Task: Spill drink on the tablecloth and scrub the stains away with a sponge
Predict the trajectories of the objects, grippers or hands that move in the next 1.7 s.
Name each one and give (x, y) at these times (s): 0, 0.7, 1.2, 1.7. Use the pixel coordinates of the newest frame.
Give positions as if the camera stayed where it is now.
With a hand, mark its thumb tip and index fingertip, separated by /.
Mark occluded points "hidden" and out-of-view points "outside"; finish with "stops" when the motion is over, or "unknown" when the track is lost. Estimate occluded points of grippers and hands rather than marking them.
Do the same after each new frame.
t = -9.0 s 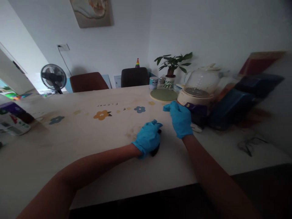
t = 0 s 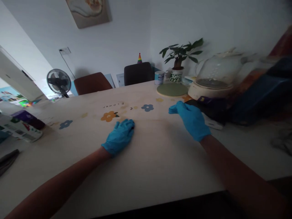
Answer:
dark sponge: (131, 129) (101, 122) hidden hidden
left hand: (131, 130)/(133, 125) (103, 114)/(101, 118) unknown
right hand: (179, 102)/(171, 110) (173, 106)/(167, 114) stops

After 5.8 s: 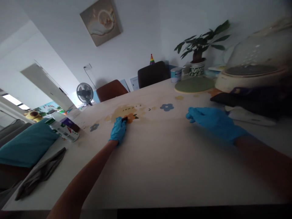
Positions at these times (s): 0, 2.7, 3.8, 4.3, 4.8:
dark sponge: (124, 122) (158, 135) (103, 149) (178, 142) (147, 115)
left hand: (124, 122)/(123, 118) (158, 143)/(155, 130) (105, 154)/(102, 143) (181, 154)/(173, 135) (147, 117)/(144, 112)

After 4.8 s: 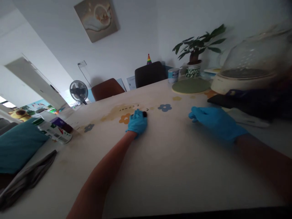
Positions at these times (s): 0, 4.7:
dark sponge: (144, 115) (156, 100)
left hand: (145, 117)/(141, 112) (156, 99)/(156, 98)
right hand: (193, 110)/(190, 117) (188, 116)/(187, 120)

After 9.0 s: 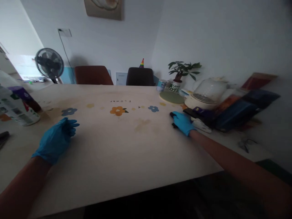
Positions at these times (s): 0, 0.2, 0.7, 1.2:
dark sponge: (174, 120) (155, 126) (103, 123) (158, 114)
right hand: (173, 116)/(169, 114) (155, 123)/(151, 117) (105, 120)/(99, 117) (157, 108)/(154, 107)

